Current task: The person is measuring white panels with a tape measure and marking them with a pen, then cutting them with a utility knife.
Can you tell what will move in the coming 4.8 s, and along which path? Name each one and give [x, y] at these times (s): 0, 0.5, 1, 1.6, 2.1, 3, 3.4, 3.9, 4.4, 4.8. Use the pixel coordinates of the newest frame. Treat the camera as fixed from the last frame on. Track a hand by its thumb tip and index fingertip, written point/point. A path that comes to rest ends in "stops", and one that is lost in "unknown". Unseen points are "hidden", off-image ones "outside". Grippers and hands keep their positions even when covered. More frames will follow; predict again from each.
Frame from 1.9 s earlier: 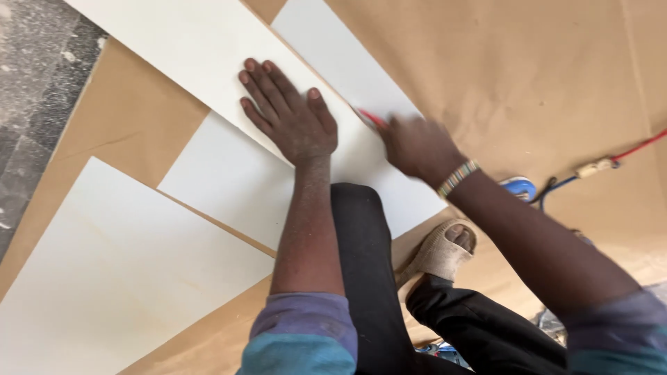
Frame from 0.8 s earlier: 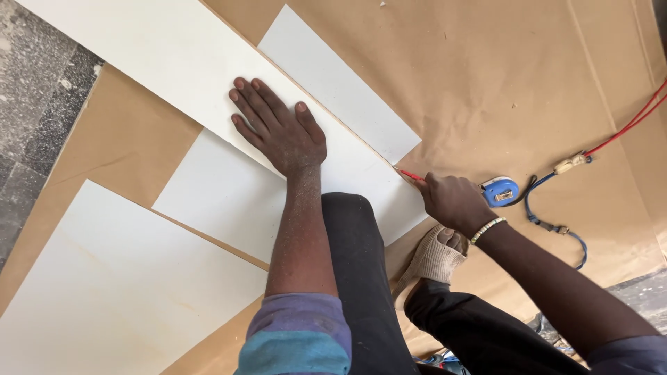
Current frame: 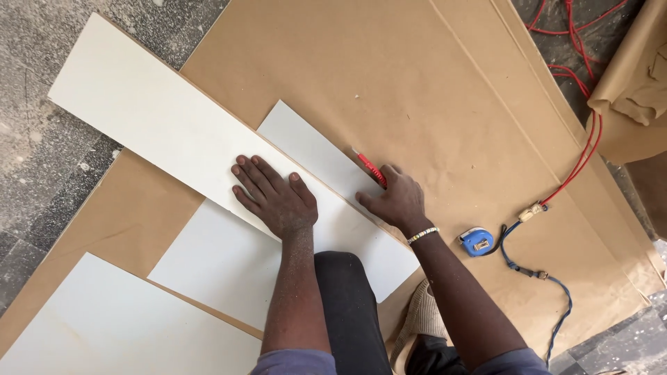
long white-faced plywood board: [219, 151] [197, 174] [224, 239] [218, 334] outside outside outside outside outside outside
square white panel: [229, 255] [229, 255] [229, 255] [229, 255] [293, 219] [257, 345] [331, 337] outside stops
narrow white panel strip: [318, 156] [275, 146] hidden hidden hidden hidden hidden hidden hidden hidden
red utility knife: [371, 169] [342, 162] outside outside outside outside outside outside outside outside
blue and white tape measure: [476, 242] [476, 242] [476, 242] [476, 242] [476, 242] [476, 242] [476, 242] [476, 242] [514, 254] [402, 299]
left hand: [290, 172]/[252, 158] [288, 169]/[249, 154] [290, 188]/[253, 170] [313, 275]/[278, 276] outside/[182, 362] outside outside outside outside outside
right hand: [359, 199]/[379, 185] [349, 161]/[354, 154] [499, 349]/[497, 333] [400, 298]/[403, 273] [364, 326]/[379, 300] [363, 348]/[372, 324] [385, 359]/[398, 353] [488, 324]/[496, 320] [480, 299]/[526, 274] [380, 371]/[386, 326]

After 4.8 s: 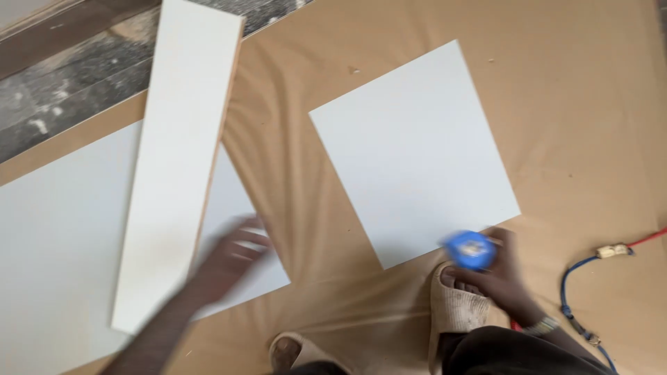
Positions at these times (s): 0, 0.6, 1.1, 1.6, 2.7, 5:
blue and white tape measure: [470, 250] [416, 257] [406, 262] [291, 212] [309, 183] [266, 59]
left hand: [267, 250]/[263, 228] [421, 268]/[431, 204] [401, 274]/[435, 212] [321, 219]/[307, 198] [313, 183]/[309, 180] [268, 49]/[261, 49]
right hand: [457, 272]/[481, 239] [421, 237]/[410, 226] [415, 246]/[405, 234] [504, 157]/[509, 152] [495, 128]/[496, 123] unknown

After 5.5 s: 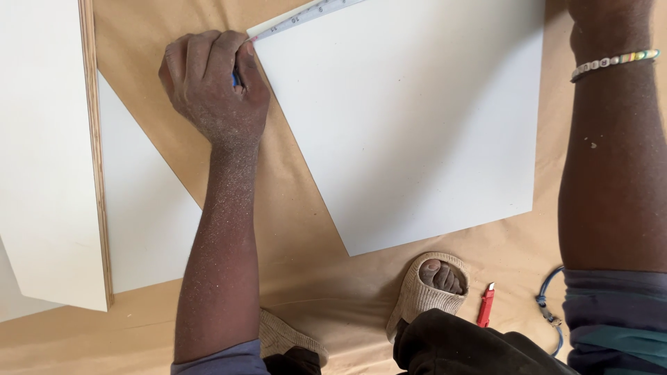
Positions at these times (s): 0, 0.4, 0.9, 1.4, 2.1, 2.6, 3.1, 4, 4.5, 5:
blue and white tape measure: [240, 75] [236, 74] [217, 50] [214, 54] [211, 55] [210, 54] [212, 53] [215, 46] [222, 44] [230, 42]
green pen: hidden hidden [365, 45] [414, 21] [423, 23] [421, 22] [423, 24] [426, 23] [429, 21] [479, 82]
left hand: [243, 43]/[243, 39] [235, 41]/[236, 39] [206, 53]/[203, 48] [203, 56]/[199, 55] [200, 57]/[197, 54] [200, 57]/[196, 50] [201, 55]/[192, 40] [203, 52]/[195, 33] [202, 45]/[194, 28] [220, 47]/[216, 44]

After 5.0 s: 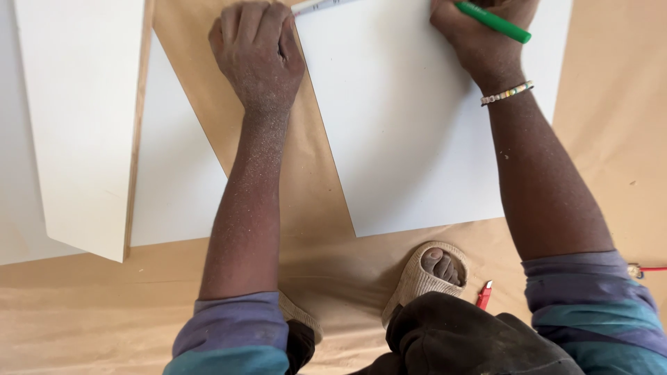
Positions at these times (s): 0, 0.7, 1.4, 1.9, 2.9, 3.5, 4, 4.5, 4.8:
blue and white tape measure: [297, 12] [337, 197] [358, 197] [355, 196] [351, 204] [351, 209] [352, 206] [379, 243] [427, 263]
green pen: [524, 83] [570, 162] [536, 164] [462, 216] [441, 222] [438, 225] [440, 225] [451, 234] [463, 246]
left hand: [288, 15]/[284, 13] [329, 198]/[330, 196] [349, 204]/[352, 198] [348, 202]/[351, 198] [341, 211]/[344, 205] [342, 215]/[345, 210] [344, 212]/[346, 208] [384, 211]/[384, 210] [419, 229]/[415, 228]

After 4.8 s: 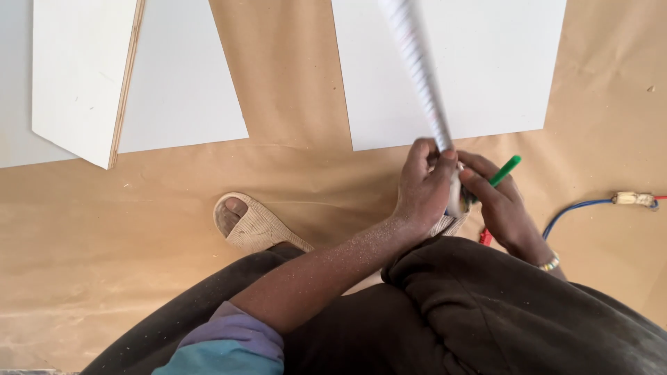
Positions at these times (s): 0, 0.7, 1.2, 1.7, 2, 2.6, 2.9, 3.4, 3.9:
blue and white tape measure: [455, 193] [550, 172] [534, 102] [531, 92] [524, 91] [516, 87] [517, 87] [520, 86] [595, 111]
green pen: [500, 174] [540, 142] [521, 106] [517, 98] [511, 100] [505, 93] [505, 91] [502, 86] [522, 86]
left hand: [450, 152]/[445, 153] [401, 134]/[409, 146] [349, 124]/[342, 132] [346, 125]/[341, 134] [346, 129]/[341, 138] [342, 131]/[336, 138] [340, 131]/[336, 138] [340, 133]/[335, 140] [339, 126]/[338, 135]
right hand: [467, 172]/[453, 157] [529, 155]/[538, 154] [522, 117]/[536, 108] [521, 107]/[532, 99] [520, 108]/[529, 98] [510, 102]/[518, 92] [509, 99]/[518, 94] [504, 95]/[512, 89] [513, 95]/[520, 88]

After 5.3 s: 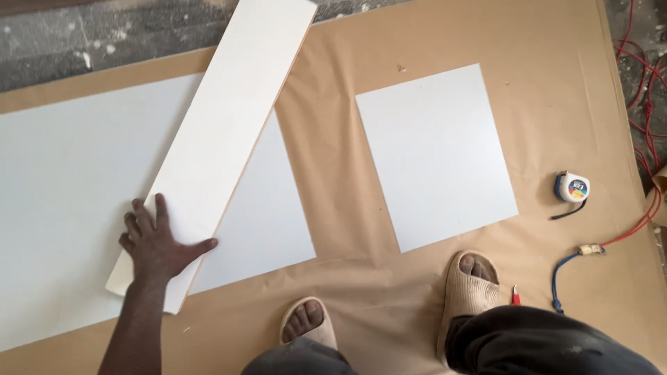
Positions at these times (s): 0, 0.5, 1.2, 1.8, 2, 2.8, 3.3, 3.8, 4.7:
long white-faced plywood board: [221, 146] [220, 133] [300, 143] [343, 149] [349, 142] [346, 128] [342, 122] [355, 128] [357, 113]
red utility knife: [516, 297] [516, 297] [516, 297] [516, 297] [516, 297] [516, 297] [516, 297] [519, 244] [455, 190]
left hand: [215, 246]/[155, 199] [214, 235]/[162, 180] [344, 216]/[269, 189] [325, 232]/[302, 192] [325, 224]/[304, 185] [327, 219]/[301, 194] [315, 228]/[295, 201] [317, 222]/[299, 197] [321, 216]/[291, 196]

